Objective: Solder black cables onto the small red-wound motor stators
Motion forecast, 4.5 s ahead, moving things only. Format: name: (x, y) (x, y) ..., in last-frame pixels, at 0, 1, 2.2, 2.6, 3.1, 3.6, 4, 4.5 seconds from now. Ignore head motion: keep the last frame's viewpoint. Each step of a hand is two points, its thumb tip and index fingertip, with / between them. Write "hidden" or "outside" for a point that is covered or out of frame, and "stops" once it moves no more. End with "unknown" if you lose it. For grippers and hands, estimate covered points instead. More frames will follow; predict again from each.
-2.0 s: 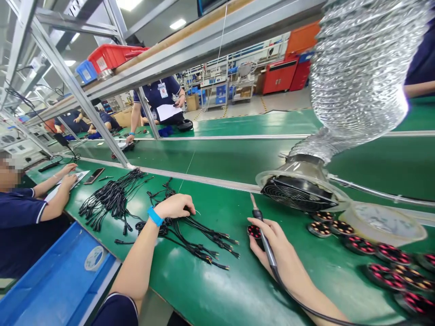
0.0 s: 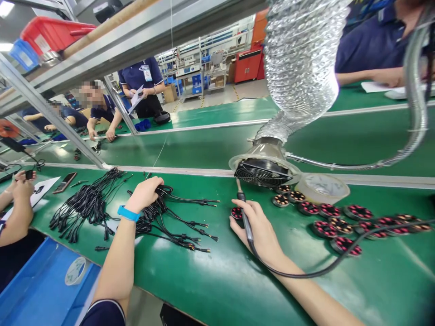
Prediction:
thin solder wire: (161, 152) (196, 155) (198, 152) (198, 151) (216, 153) (195, 154) (187, 152) (189, 152)
bundled black cable: (164, 191) (173, 185) stops
left hand: (154, 191)/(164, 186) (221, 212)/(216, 209) (228, 213)/(224, 216) (227, 206)/(224, 208) (231, 214)/(230, 214) (225, 208)/(223, 213) (234, 213)/(221, 216) (241, 216)/(226, 220)

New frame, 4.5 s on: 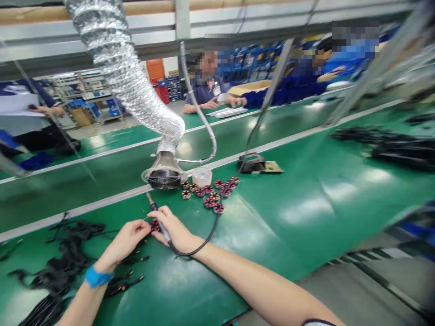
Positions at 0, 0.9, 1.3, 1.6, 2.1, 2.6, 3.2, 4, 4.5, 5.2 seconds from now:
red-wound motor stator: (155, 225) (154, 226) (154, 226) (154, 226) (155, 226) (154, 225) (150, 224) (147, 224) (146, 227) (149, 224)
thin solder wire: (94, 185) (99, 184) (99, 182) (99, 183) (103, 183) (95, 185) (109, 182) (111, 185) (109, 186) (100, 190)
left hand: (155, 226)/(149, 236) (151, 220)/(149, 225) (150, 221)/(145, 229) (150, 222)/(148, 231) (151, 230)/(150, 232) (116, 218)/(120, 223) (136, 228)/(134, 231) (144, 231)/(143, 234) (145, 236)/(144, 239) (144, 228)/(143, 232)
right hand: (156, 234)/(147, 216) (155, 232)/(147, 216) (155, 231)/(148, 216) (155, 231)/(147, 217) (154, 231)/(147, 216) (154, 229)/(149, 215) (148, 228)/(143, 214) (146, 225)/(142, 212) (145, 228)/(138, 219) (150, 225)/(144, 216)

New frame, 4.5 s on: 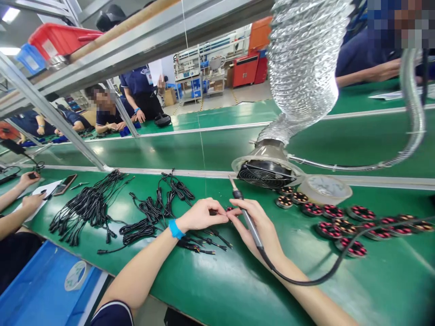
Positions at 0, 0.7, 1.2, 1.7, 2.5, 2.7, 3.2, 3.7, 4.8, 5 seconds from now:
soldering iron: (246, 216) (247, 214) (276, 218) (276, 221) (279, 220) (263, 215) (242, 211) (235, 207) (284, 213) (256, 210)
thin solder wire: (203, 158) (195, 160) (192, 160) (192, 161) (193, 160) (192, 160) (195, 157) hidden (191, 156) (191, 159)
left hand: (229, 220)/(226, 222) (227, 211)/(224, 215) (225, 205)/(223, 209) (225, 206)/(223, 210) (226, 206)/(224, 210) (226, 206)/(224, 210) (226, 206)/(225, 211) (228, 207)/(224, 210) (222, 209)/(223, 212) (222, 208)/(222, 212)
right hand: (233, 213)/(230, 201) (237, 212)/(233, 201) (254, 208)/(248, 208) (252, 211)/(246, 212) (254, 209)/(247, 210) (246, 206)/(240, 203) (235, 208)/(227, 196) (231, 207)/(222, 194) (258, 202)/(252, 205) (244, 205)/(240, 199)

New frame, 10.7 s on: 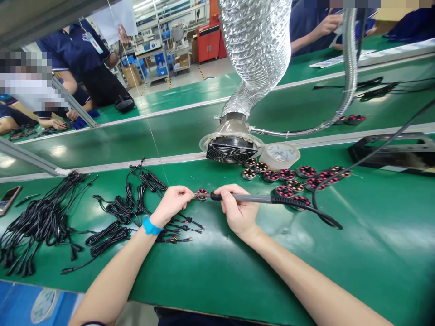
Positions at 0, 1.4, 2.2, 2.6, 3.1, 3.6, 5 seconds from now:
soldering iron: (242, 197) (218, 193) (202, 192) (208, 194) (199, 200) (211, 196) (242, 201)
thin solder wire: (158, 152) (156, 146) (153, 138) hidden hidden hidden (155, 145)
left hand: (194, 195)/(194, 200) (194, 195)/(194, 199) (199, 193)/(194, 200) (204, 198)/(198, 202) (201, 198)/(194, 203) (202, 194)/(195, 202) (197, 198)/(193, 204)
right hand: (223, 190)/(215, 195) (210, 189)/(202, 182) (199, 193)/(188, 182) (203, 195)/(194, 182) (195, 202)/(188, 189) (206, 198)/(197, 185) (222, 194)/(214, 201)

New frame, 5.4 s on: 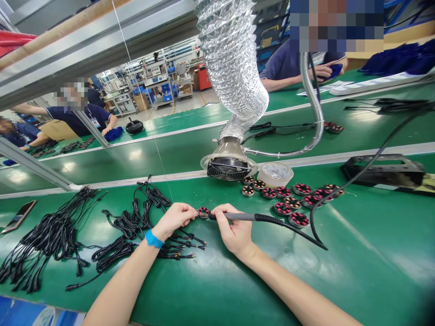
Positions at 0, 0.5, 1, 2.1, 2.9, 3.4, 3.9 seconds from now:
soldering iron: (235, 216) (239, 213) (210, 209) (211, 207) (228, 214) (232, 211) (213, 208)
left hand: (199, 214)/(197, 218) (200, 213)/(196, 218) (199, 212)/(197, 217) (193, 208)/(190, 213) stops
right hand: (218, 210)/(212, 216) (222, 205)/(216, 210) (205, 216)/(198, 197) (204, 212)/(199, 197) (212, 207)/(207, 211) (216, 204)/(210, 206) (205, 211)/(200, 199)

